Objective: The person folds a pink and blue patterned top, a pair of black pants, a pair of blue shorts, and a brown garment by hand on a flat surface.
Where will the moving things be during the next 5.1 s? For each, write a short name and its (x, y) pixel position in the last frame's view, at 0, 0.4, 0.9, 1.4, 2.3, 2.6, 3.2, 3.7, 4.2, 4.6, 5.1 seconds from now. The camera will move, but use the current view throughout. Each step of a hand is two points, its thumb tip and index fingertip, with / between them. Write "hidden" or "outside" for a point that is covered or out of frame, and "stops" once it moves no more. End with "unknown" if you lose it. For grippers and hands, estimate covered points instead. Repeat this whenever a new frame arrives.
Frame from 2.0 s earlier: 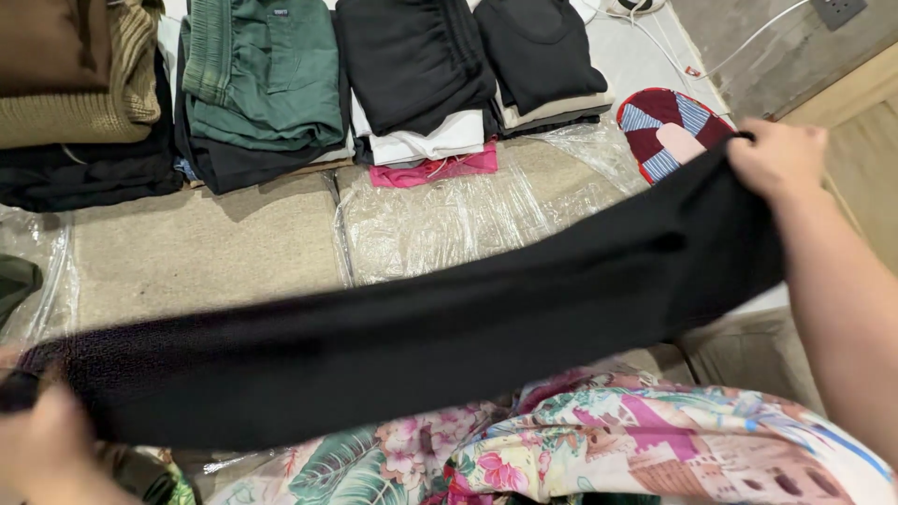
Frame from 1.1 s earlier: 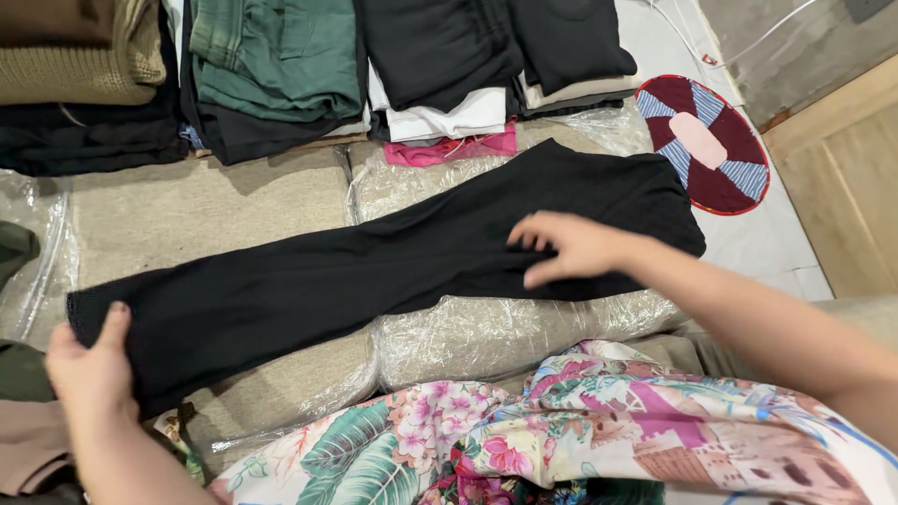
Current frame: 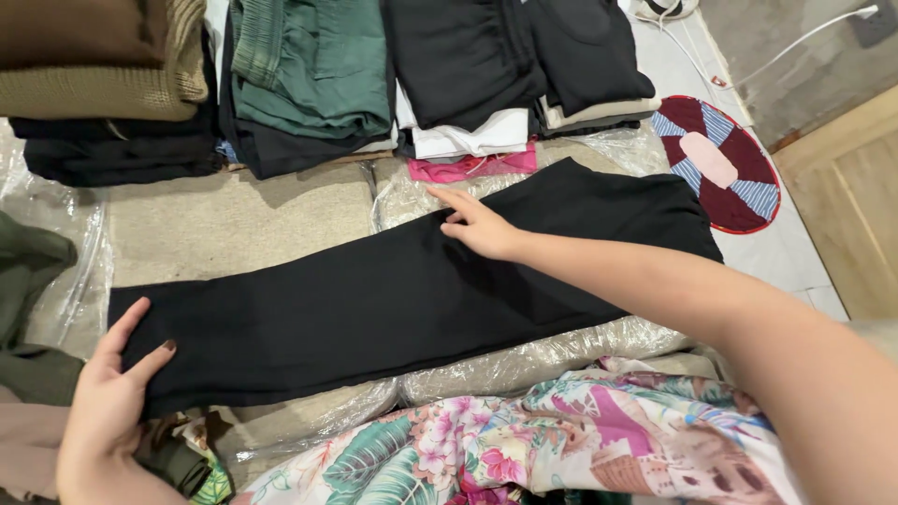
black pants with elastic waistband: (428, 288) (502, 259) (513, 252) (524, 250) (447, 267) (437, 272) (443, 276) (443, 274) (443, 274) (443, 274) (428, 267)
left hand: (173, 345)/(151, 299) (399, 282)/(376, 199) (444, 278)/(442, 254) (390, 271)/(376, 239) (281, 283)/(239, 244) (453, 306)/(423, 253) (437, 291)/(426, 250) (481, 297)/(451, 256) (306, 251)/(260, 228) (471, 291)/(451, 255) (253, 334)/(200, 334)
right hand: (443, 226)/(428, 186) (518, 221)/(485, 259) (491, 242)/(501, 220) (562, 247)/(559, 206) (559, 243)/(548, 224) (539, 300)/(514, 267) (539, 307)/(513, 274) (539, 309)/(513, 277) (543, 309)/(517, 276) (544, 308)/(518, 275) (538, 290)/(517, 264)

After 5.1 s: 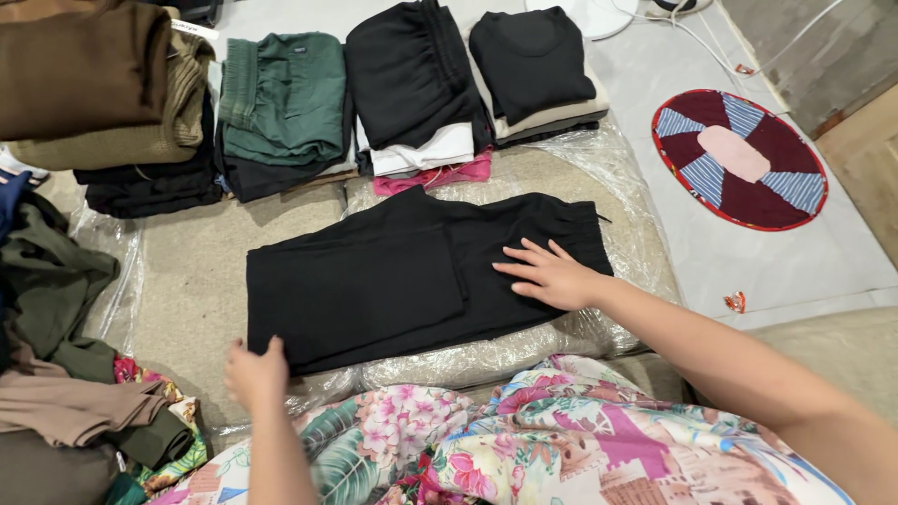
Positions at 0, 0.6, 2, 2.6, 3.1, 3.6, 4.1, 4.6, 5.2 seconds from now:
black pants with elastic waistband: (428, 278) (490, 265) (497, 257) (421, 278) (421, 276) (417, 279) stops
left hand: (276, 340)/(235, 341) (471, 253)/(451, 217) (503, 265)/(484, 256) (276, 282)/(221, 268) (440, 264)/(409, 235) (432, 258)/(404, 247) (429, 303)/(425, 289) (401, 276)/(391, 258) (426, 285)/(405, 257)
right hand: (518, 290)/(500, 267) (538, 222)/(513, 247) (531, 262)/(530, 225) (536, 272)/(526, 235) stops

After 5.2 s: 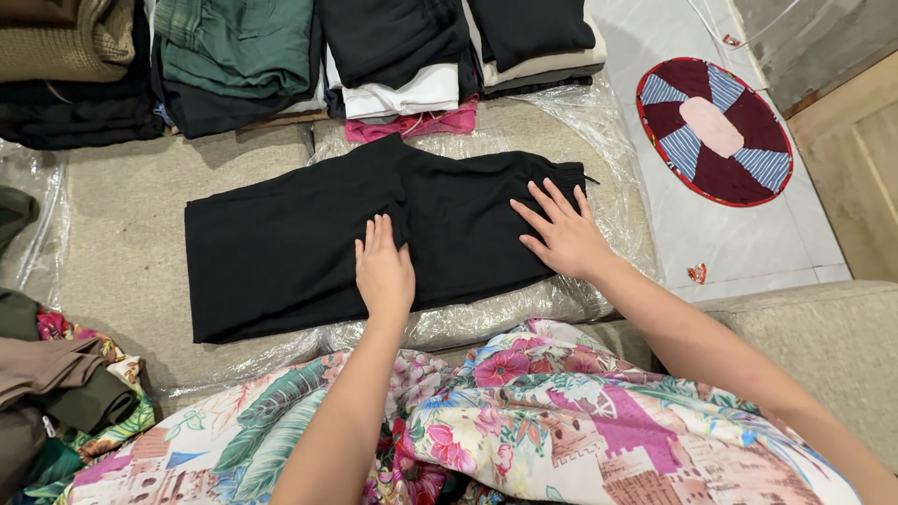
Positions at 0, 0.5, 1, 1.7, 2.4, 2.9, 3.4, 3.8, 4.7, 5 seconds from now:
black pants with elastic waistband: (390, 236) (407, 231) (408, 231) (421, 236) (436, 227) (474, 222) (509, 207) (506, 212) (516, 201) (479, 189)
left hand: (404, 242)/(382, 210) (493, 253)/(479, 215) (466, 242)/(438, 204) (310, 239)/(282, 209) (305, 226)/(294, 194) (433, 191)/(430, 167) (485, 227)/(474, 184) (501, 246)/(491, 202) (524, 208)/(532, 161) (544, 280)/(587, 248)
right hand: (524, 240)/(514, 202) (526, 242)/(516, 204) (506, 210)/(509, 214) (492, 201)/(507, 185) (459, 240)/(453, 216) (511, 205)/(499, 210) (582, 192)/(585, 193) (529, 220)/(536, 174) (566, 165)/(528, 168) (602, 149)/(535, 152)

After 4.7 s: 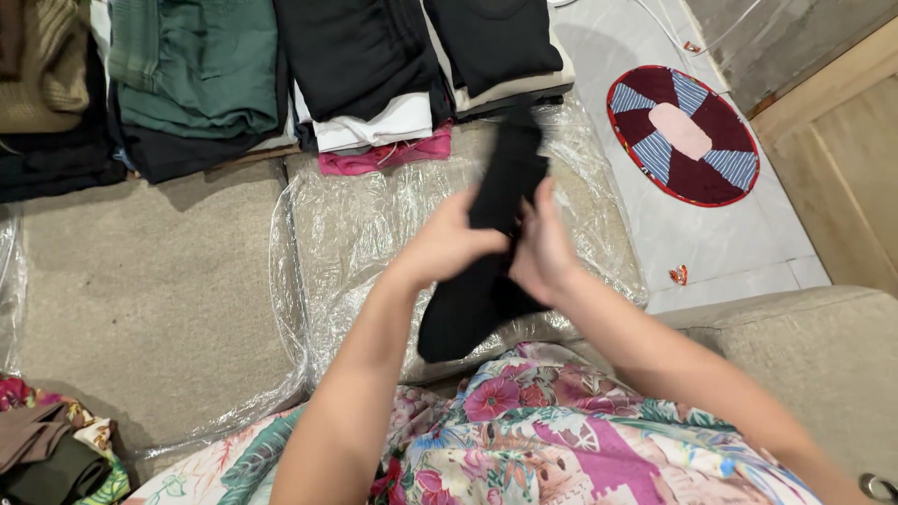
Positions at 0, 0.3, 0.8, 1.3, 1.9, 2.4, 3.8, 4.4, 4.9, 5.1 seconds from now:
black pants with elastic waistband: (494, 231) (456, 222) (469, 269) (470, 276) (481, 289) (482, 299) (86, 296) (98, 225) stops
left hand: (502, 241)/(506, 192) (529, 311)/(569, 274) (410, 280)/(380, 245) (417, 348)/(400, 347) (418, 289)/(436, 288) (439, 327)/(448, 306) (125, 350)/(75, 335) outside outside outside
right hand: (540, 191)/(503, 193) (575, 174)/(509, 178) (509, 244)/(520, 226) (533, 268)/(532, 261) (509, 256)/(515, 256) (515, 260)/(522, 257) (477, 226)/(465, 243) (450, 241)/(443, 247) (404, 260)/(399, 251) (379, 309)/(362, 272)

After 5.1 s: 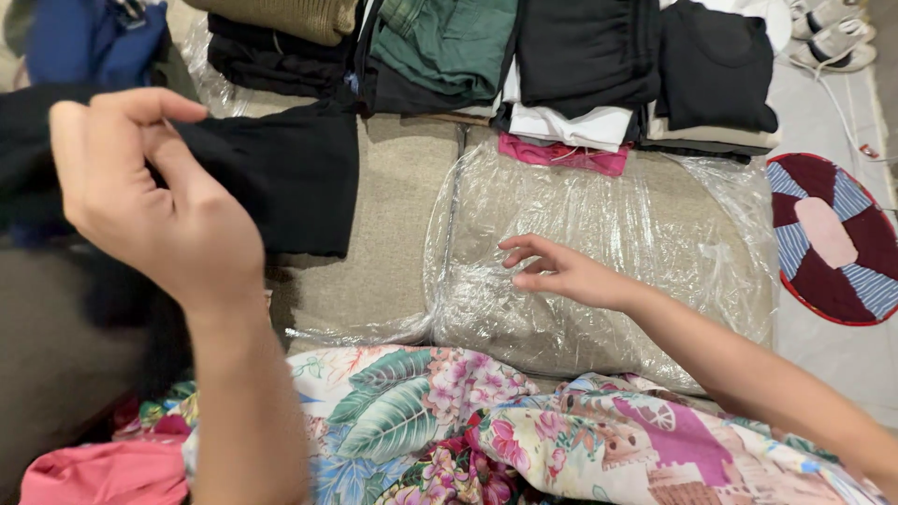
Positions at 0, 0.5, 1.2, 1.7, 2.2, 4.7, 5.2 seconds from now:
black buttoned trousers: (98, 231) (375, 219) (495, 220) (488, 221) (494, 228) outside (805, 103)
left hand: (161, 165)/(186, 145) (555, 247)/(592, 205) (560, 354)/(612, 334) (488, 230)/(481, 238) (550, 319)/(545, 297) (572, 13)/outside (504, 191)/(501, 176)
right hand: (513, 286)/(499, 249) (576, 219)/(565, 212) (708, 261)/(752, 218) (735, 245)/(730, 235) (730, 245)/(739, 230) unknown

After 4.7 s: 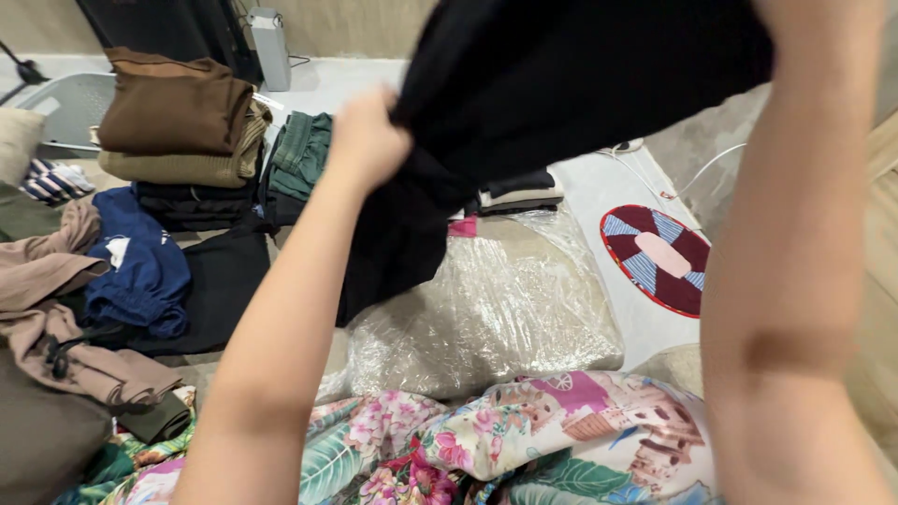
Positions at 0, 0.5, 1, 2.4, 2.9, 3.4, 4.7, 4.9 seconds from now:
black buttoned trousers: (505, 98) (538, 156) (544, 139) (579, 216) (487, 242) (404, 298) (366, 341) (387, 348)
left hand: (401, 133)/(402, 117) (410, 260)/(406, 250) (353, 195)/(357, 183) (266, 310)/(283, 294) (189, 259)/(169, 255) (91, 270)/(84, 272) (95, 316)/(123, 248) (133, 323)/(154, 260)

